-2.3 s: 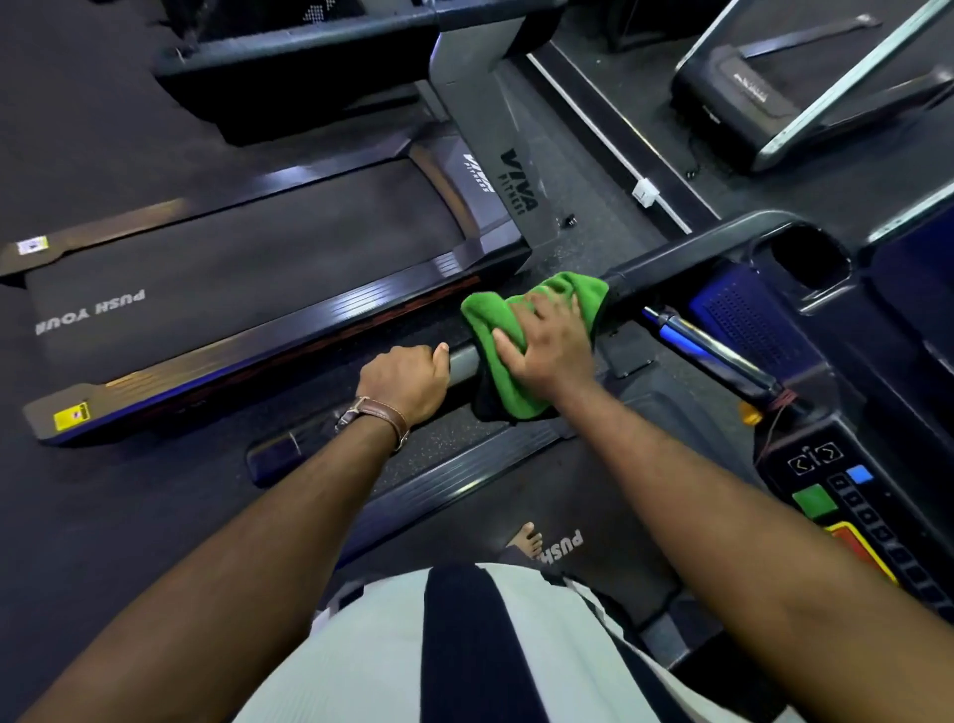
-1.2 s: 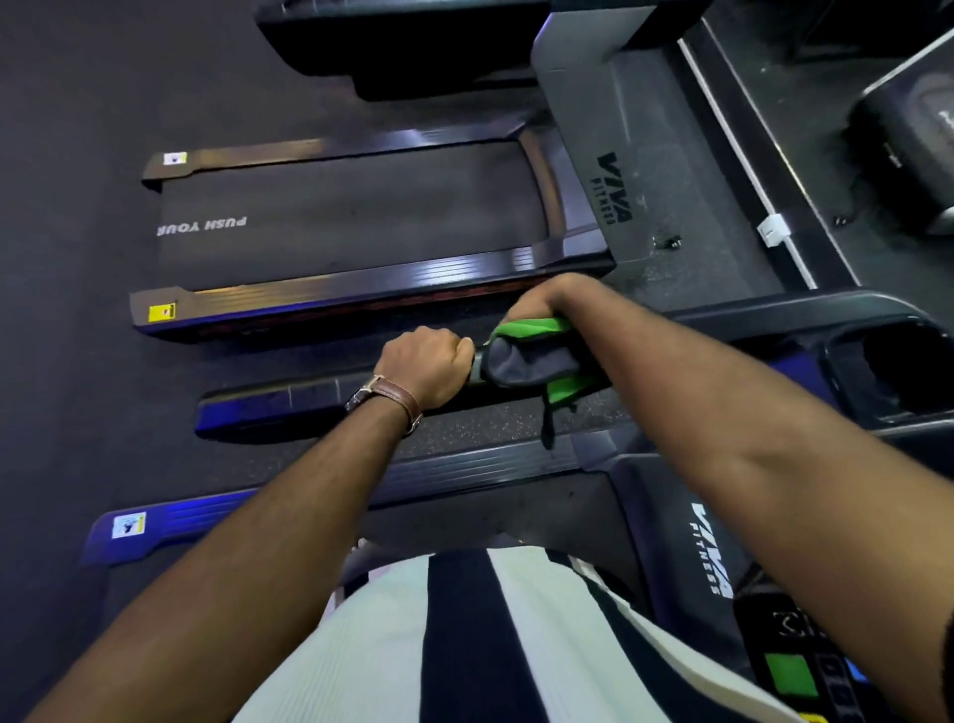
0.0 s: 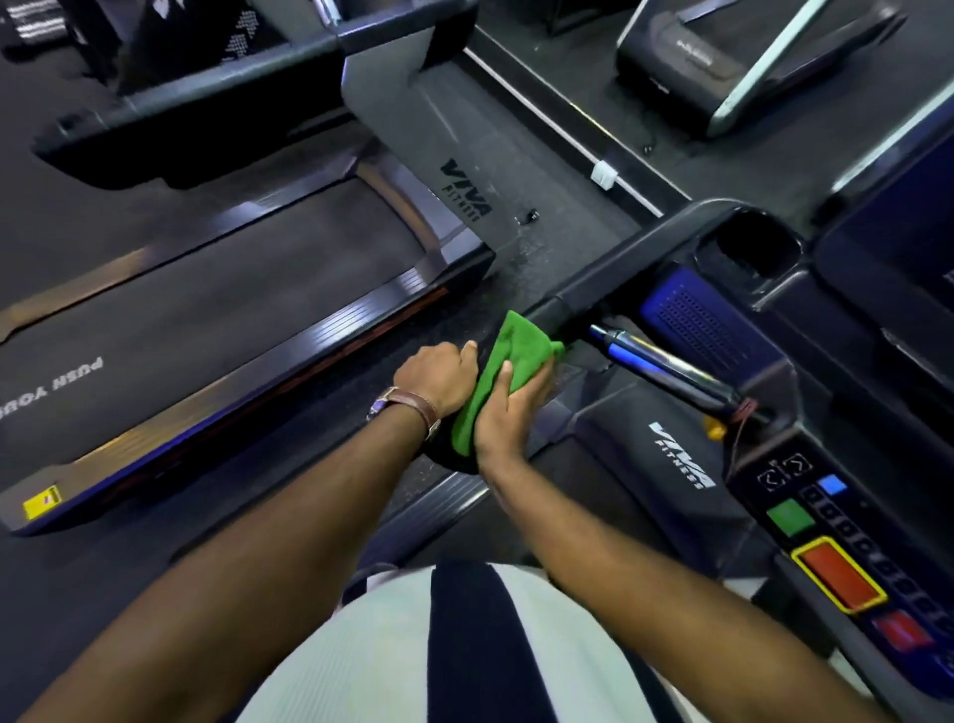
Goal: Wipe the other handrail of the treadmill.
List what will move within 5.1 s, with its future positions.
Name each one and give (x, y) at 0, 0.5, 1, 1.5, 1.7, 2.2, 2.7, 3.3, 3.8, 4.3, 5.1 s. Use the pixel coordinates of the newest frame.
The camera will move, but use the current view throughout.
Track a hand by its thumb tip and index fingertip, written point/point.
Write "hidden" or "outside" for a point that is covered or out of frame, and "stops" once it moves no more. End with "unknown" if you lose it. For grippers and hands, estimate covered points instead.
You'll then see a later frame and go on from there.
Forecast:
green and grey cleaning cloth: (499, 380) (514, 370) (517, 349) (543, 328) (563, 310) (579, 294) (588, 294) (652, 261) (632, 269) (715, 295) (681, 220)
left hand: (475, 342)/(454, 374) (475, 345)/(451, 376) (473, 360)/(455, 368) (515, 339)/(493, 340) (520, 338)/(494, 345) (523, 336)/(495, 344) (533, 326)/(504, 334) (571, 291)/(551, 296) (556, 299)/(553, 292) (613, 283)/(602, 262) (611, 267)/(616, 246)
right hand: (517, 352)/(537, 351) (511, 355)/(543, 334) (490, 333)/(509, 328) (502, 307)/(526, 305) (530, 284)/(550, 275) (541, 292)/(558, 303) (563, 276)/(575, 269) (636, 250)/(651, 239) (594, 268)/(604, 265) (685, 282)/(696, 270) (654, 194)/(669, 209)

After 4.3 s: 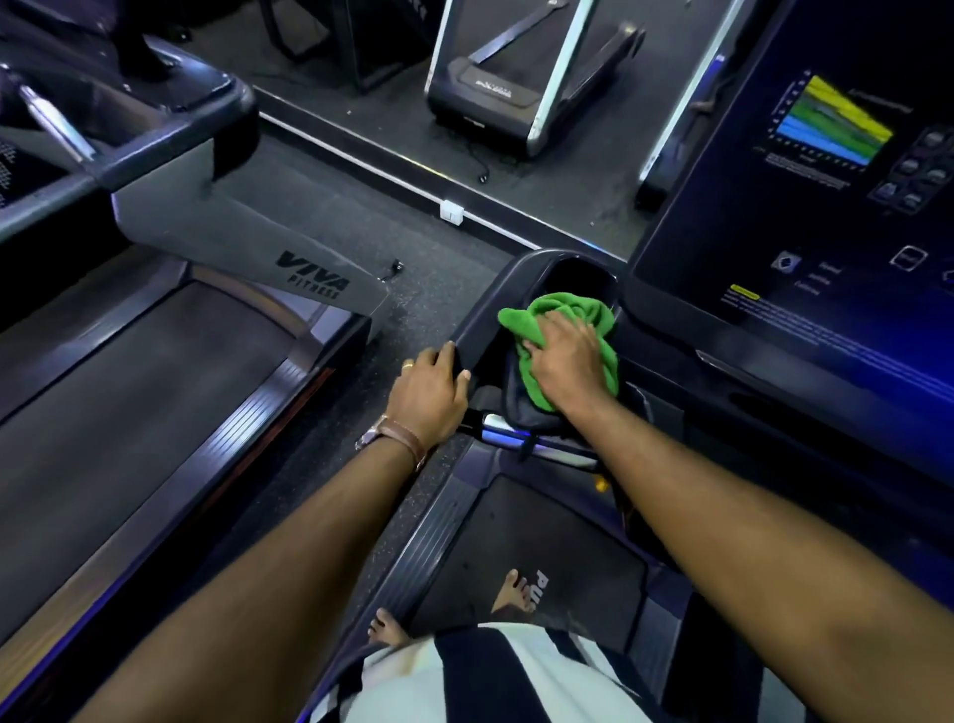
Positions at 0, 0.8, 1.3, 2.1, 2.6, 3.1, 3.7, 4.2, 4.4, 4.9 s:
green and grey cleaning cloth: (559, 350) (510, 284) (479, 312) (569, 343) (561, 346) (499, 305) (543, 322) (539, 306) (538, 314) (575, 311)
left hand: (463, 373)/(447, 351) (456, 357)/(455, 332) (461, 353)/(454, 354) (501, 309)/(485, 305) (494, 304)/(483, 303) (479, 285)/(460, 291) (483, 316)/(481, 296) (487, 313)/(487, 297) (487, 313)/(487, 300) (482, 303)/(485, 299)
right hand: (529, 347)/(536, 330) (476, 269)/(496, 274) (438, 315)/(460, 310) (535, 330)/(551, 323) (541, 324)/(541, 321) (475, 315)/(472, 294) (525, 295)/(547, 299) (574, 271)/(576, 273) (549, 286)/(564, 288) (562, 301)/(568, 292)

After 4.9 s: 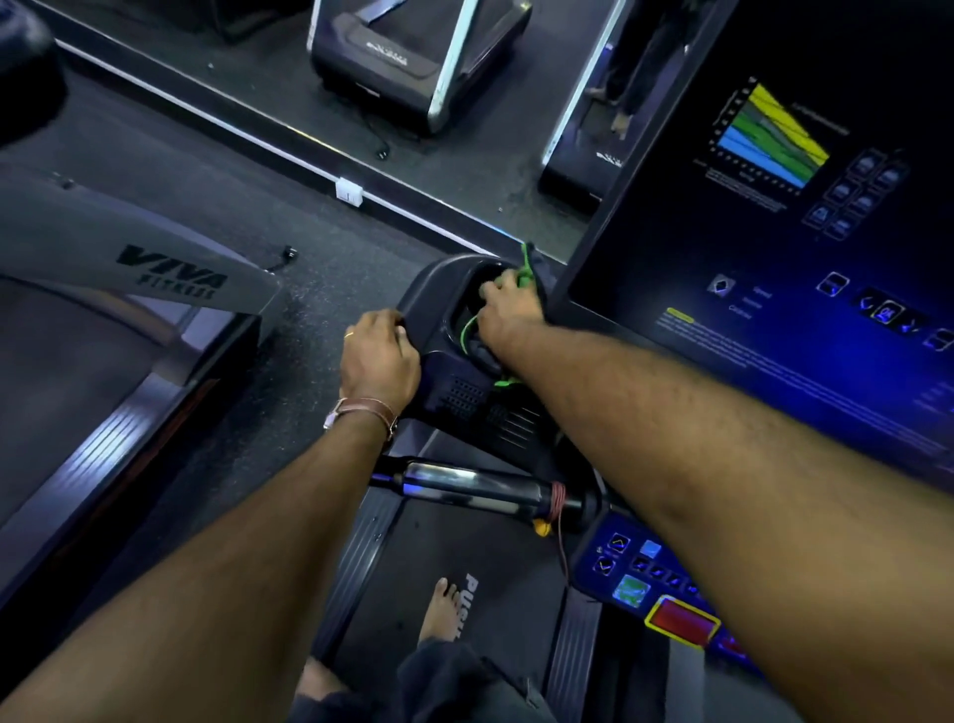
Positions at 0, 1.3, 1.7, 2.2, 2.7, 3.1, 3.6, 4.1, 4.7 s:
green and grey cleaning cloth: (499, 328) (520, 274) (521, 279) (530, 280) (500, 318) (519, 255) (505, 275) (494, 262) (489, 305)
right hand: (485, 318)/(490, 306) (443, 276)/(492, 291) (430, 310)/(485, 285) (480, 308)/(491, 306) (466, 277)/(495, 281) (476, 279)/(508, 255) (467, 253)/(517, 273) (498, 298)/(498, 267) (468, 354)/(496, 306)

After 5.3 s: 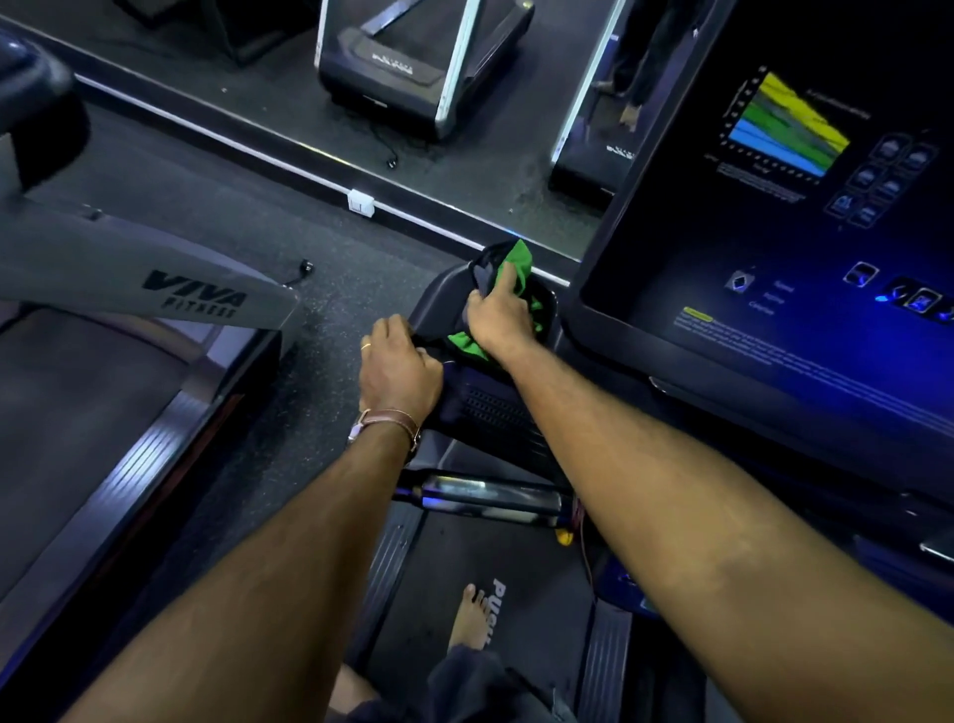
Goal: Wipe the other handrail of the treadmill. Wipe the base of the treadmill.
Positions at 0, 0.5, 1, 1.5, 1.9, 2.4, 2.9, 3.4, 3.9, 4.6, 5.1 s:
green and grey cleaning cloth: (499, 295) (529, 303) (505, 284) (435, 306) (465, 362) (515, 408) (469, 476) (400, 457) outside hidden hidden
left hand: (415, 354)/(408, 338) (415, 353)/(407, 342) (412, 354)/(407, 341) (398, 363)/(401, 345) (392, 394)/(394, 376) (397, 421)/(404, 401) (391, 447)/(399, 419) (348, 475)/(345, 439) outside unknown
right hand: (476, 296)/(506, 270) (482, 330)/(490, 313) (475, 323)/(491, 309) (428, 347)/(424, 310) (500, 447)/(476, 421) (527, 451)/(514, 445) (485, 516)/(472, 460) (434, 478)/(410, 399) outside unknown

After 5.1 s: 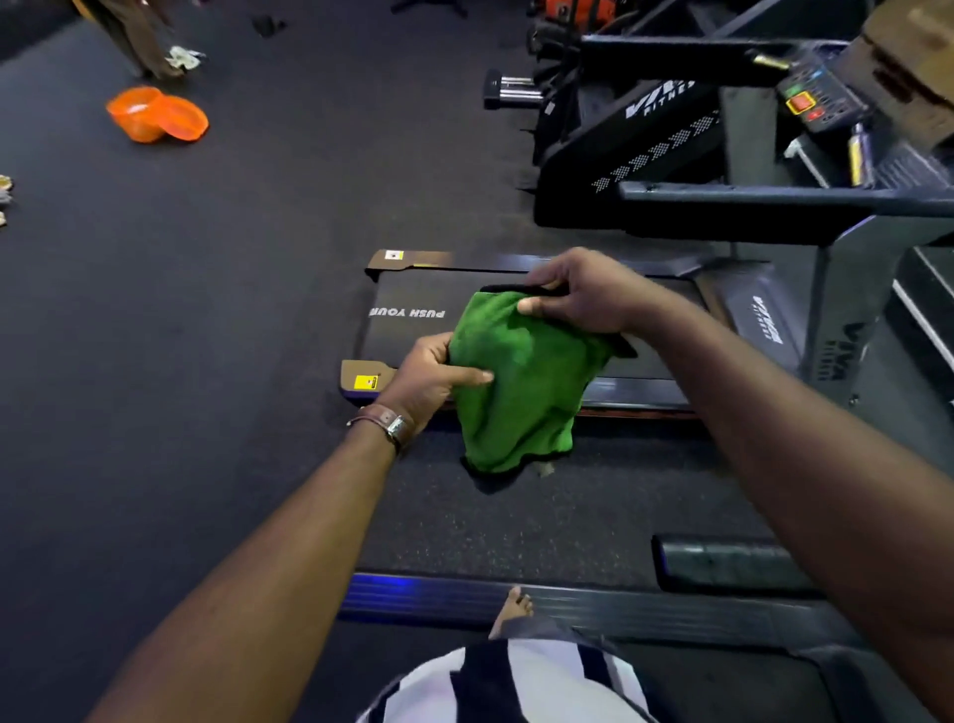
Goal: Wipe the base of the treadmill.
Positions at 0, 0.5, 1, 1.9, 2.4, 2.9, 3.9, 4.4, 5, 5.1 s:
green and grey cleaning cloth: (525, 376) (440, 295) (428, 242) (544, 63) (611, 85) (645, 170) (635, 192) (646, 198) (657, 203) (637, 213)
left hand: (490, 376)/(491, 350) (405, 276)/(407, 268) (396, 246)/(385, 198) (543, 40)/(547, 56) (607, 75)/(626, 67) (654, 159)/(670, 158) (694, 181)/(693, 198) (691, 187)/(691, 207) stops
right hand: (525, 325)/(523, 318) (479, 297)/(470, 290) (460, 239)/(457, 219) (554, 66)/(552, 55) (614, 91)/(635, 93) (647, 176)/(669, 184) (640, 191)/(647, 196) (666, 197)/(640, 203) (650, 209)/(658, 195) (649, 213)/(652, 216)

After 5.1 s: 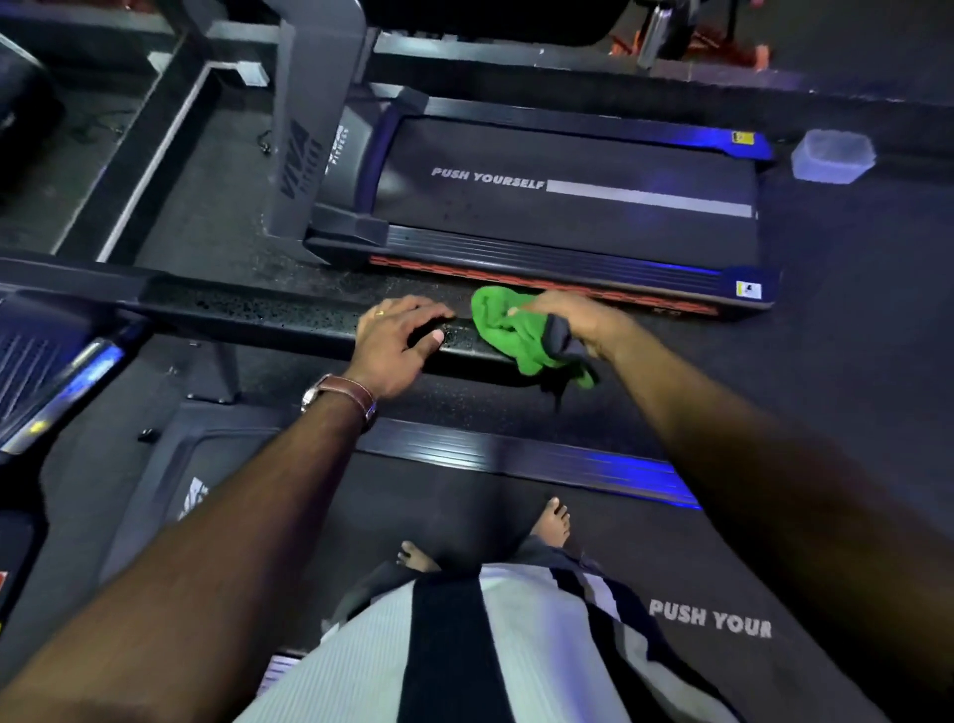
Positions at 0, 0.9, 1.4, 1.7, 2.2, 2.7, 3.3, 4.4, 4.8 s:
green and grey cleaning cloth: (525, 335) (535, 371) (519, 365) (517, 367) (510, 368) (494, 345) (500, 357) (492, 323) (450, 335)
left hand: (440, 332)/(449, 311) (440, 325)/(451, 310) (441, 327)/(453, 311) (446, 329)/(457, 312) (436, 332)/(454, 317) (436, 341)/(445, 316) (433, 341)/(442, 316) (405, 310)/(389, 315) (397, 305)/(388, 297)
right hand: (511, 323)/(501, 330) (567, 343)/(526, 344) (499, 391)/(512, 344) (523, 367)/(584, 363) (464, 339)/(502, 318) (461, 328)/(486, 316) (494, 335)/(509, 348) (466, 327)/(481, 342) (418, 320)/(453, 323)

